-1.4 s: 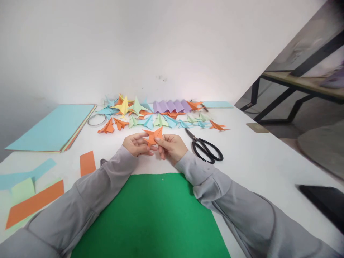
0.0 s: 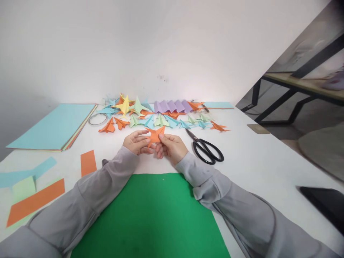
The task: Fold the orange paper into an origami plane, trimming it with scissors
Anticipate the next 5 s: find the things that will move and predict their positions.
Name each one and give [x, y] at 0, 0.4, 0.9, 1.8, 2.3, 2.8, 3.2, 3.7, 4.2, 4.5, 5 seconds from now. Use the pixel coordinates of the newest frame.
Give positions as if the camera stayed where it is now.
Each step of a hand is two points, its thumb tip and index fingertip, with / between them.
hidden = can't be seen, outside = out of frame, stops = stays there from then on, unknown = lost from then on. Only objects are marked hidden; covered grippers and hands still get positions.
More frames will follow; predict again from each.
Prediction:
left hand: [154, 141]/[149, 133] [158, 144]/[153, 141] [157, 146]/[153, 144] [155, 145]/[153, 144] [156, 144]/[150, 145] [156, 143]/[149, 145] [156, 143]/[149, 145] [157, 142]/[148, 144] [158, 143]/[148, 143] [156, 141]/[146, 142] [154, 141]/[145, 141]
right hand: [156, 133]/[157, 143] [157, 134]/[157, 144] [157, 134]/[158, 144] [155, 144]/[158, 140] [155, 146]/[156, 141] [153, 148]/[154, 141] [152, 147]/[153, 146] stops

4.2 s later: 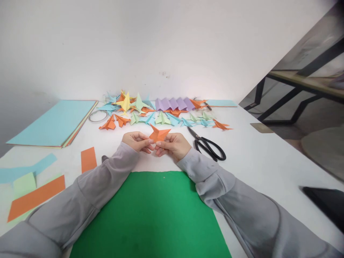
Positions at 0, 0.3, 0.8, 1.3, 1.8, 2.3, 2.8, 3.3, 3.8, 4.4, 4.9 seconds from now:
left hand: [159, 140]/[149, 140] [157, 138]/[146, 139] [155, 138]/[146, 138] [159, 141]/[150, 135] [159, 141]/[150, 136] [159, 142]/[151, 136] [160, 145]/[151, 136] [160, 144]/[151, 136] [157, 143]/[152, 133] [158, 143]/[152, 134] [153, 139]/[152, 131]
right hand: [155, 144]/[161, 146] [156, 143]/[162, 144] [155, 143]/[161, 144] [155, 143]/[160, 145] [156, 142]/[157, 144] [156, 144]/[157, 145] [155, 146]/[154, 146] [155, 146]/[158, 147] [156, 144]/[158, 146] [155, 141]/[158, 146] [156, 137]/[161, 143]

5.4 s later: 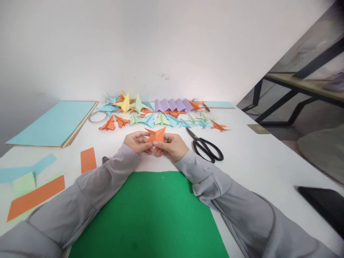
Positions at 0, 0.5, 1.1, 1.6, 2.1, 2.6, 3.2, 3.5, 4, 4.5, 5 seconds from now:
orange origami plane: [156, 135] [157, 136] [152, 142] [153, 146] [154, 146] [149, 138] [150, 136] stops
left hand: [159, 144]/[151, 136] [159, 145]/[152, 137] [155, 142]/[151, 134] [157, 140]/[154, 144] [160, 145]/[154, 144] [159, 145]/[154, 141] [158, 144]/[153, 138] [156, 144]/[152, 139] [157, 146]/[153, 142] [156, 148]/[152, 143] [153, 138]/[152, 140]

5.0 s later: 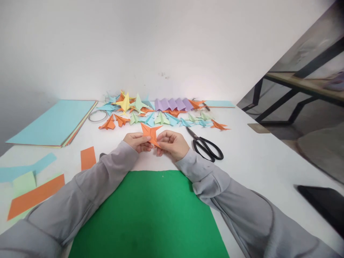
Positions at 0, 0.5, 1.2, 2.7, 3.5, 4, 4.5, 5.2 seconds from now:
left hand: [153, 137]/[152, 139] [152, 136]/[150, 129] [156, 140]/[152, 139] [159, 141]/[150, 140] [158, 142]/[149, 139] [157, 140]/[149, 139] [159, 141]/[150, 140] [159, 142]/[149, 141]

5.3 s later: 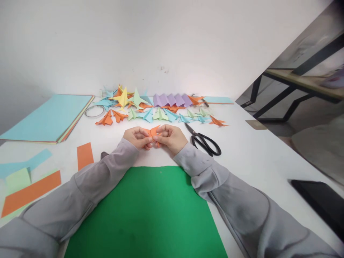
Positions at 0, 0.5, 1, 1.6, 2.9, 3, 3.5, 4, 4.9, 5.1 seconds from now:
orange origami plane: [152, 134] [152, 133] [155, 132] [155, 132] [155, 133] [155, 134] [153, 132] [152, 130] [148, 129] [150, 127]
left hand: [158, 138]/[147, 136] [157, 137]/[147, 133] [158, 140]/[149, 135] [159, 139]/[149, 136] [158, 141]/[152, 135] [158, 140]/[151, 134] [156, 137]/[148, 133] [154, 134]/[149, 133] [151, 132]/[142, 132] [154, 135]/[150, 133]
right hand: [151, 138]/[158, 133] [152, 132]/[160, 128] [151, 134]/[158, 144] [153, 131]/[156, 142] [153, 131]/[156, 145] [155, 128]/[157, 144] [156, 127]/[158, 138] [155, 132]/[158, 130] [150, 139]/[152, 138] [151, 137]/[154, 136]

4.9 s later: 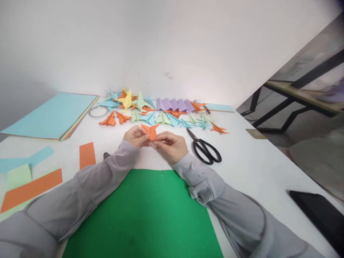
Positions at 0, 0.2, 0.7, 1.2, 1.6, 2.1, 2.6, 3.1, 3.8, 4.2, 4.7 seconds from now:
left hand: [154, 135]/[145, 134] [156, 138]/[153, 135] [157, 138]/[153, 137] [156, 138]/[152, 138] [156, 138]/[152, 137] [156, 138]/[151, 135] [158, 138]/[150, 137] [156, 137]/[150, 137] [157, 138]/[150, 137] [155, 136]/[150, 135] [159, 140]/[146, 136]
right hand: [152, 142]/[154, 141] [154, 140]/[156, 139] [155, 139]/[156, 140] [155, 140]/[156, 140] [154, 139]/[158, 137] [155, 137]/[159, 137] [155, 137]/[160, 136] stops

